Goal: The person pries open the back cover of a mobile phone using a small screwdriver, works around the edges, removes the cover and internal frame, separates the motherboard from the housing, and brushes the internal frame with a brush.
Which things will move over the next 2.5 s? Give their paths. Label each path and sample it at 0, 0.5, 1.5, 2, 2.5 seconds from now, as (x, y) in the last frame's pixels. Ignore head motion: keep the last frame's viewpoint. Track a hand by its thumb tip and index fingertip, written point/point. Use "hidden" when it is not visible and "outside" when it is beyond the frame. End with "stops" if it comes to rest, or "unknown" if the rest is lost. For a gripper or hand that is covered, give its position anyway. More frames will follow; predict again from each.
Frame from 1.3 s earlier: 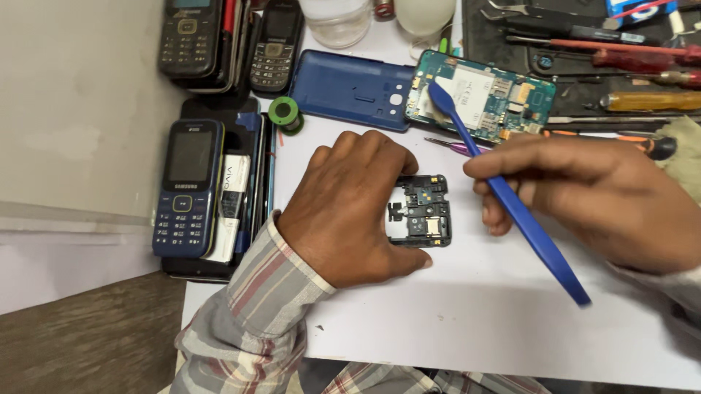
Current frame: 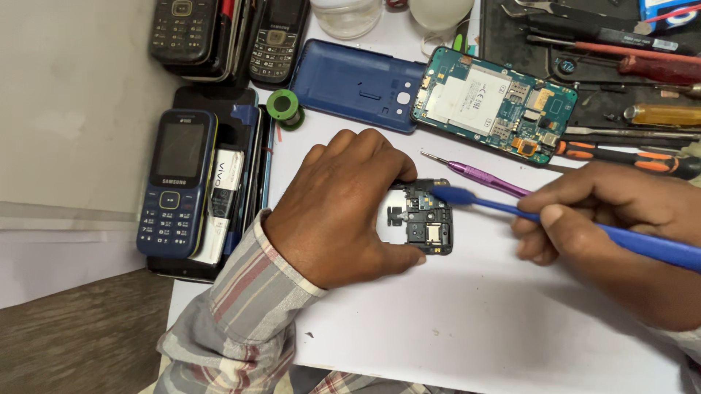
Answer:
blue plastic brush: (570, 224) (570, 217) (560, 212) (565, 212) (569, 213)
right hand: (557, 209)/(536, 205) (552, 204)/(525, 200) (536, 198)/(508, 197) (546, 197)/(520, 197) (550, 196)/(521, 198)

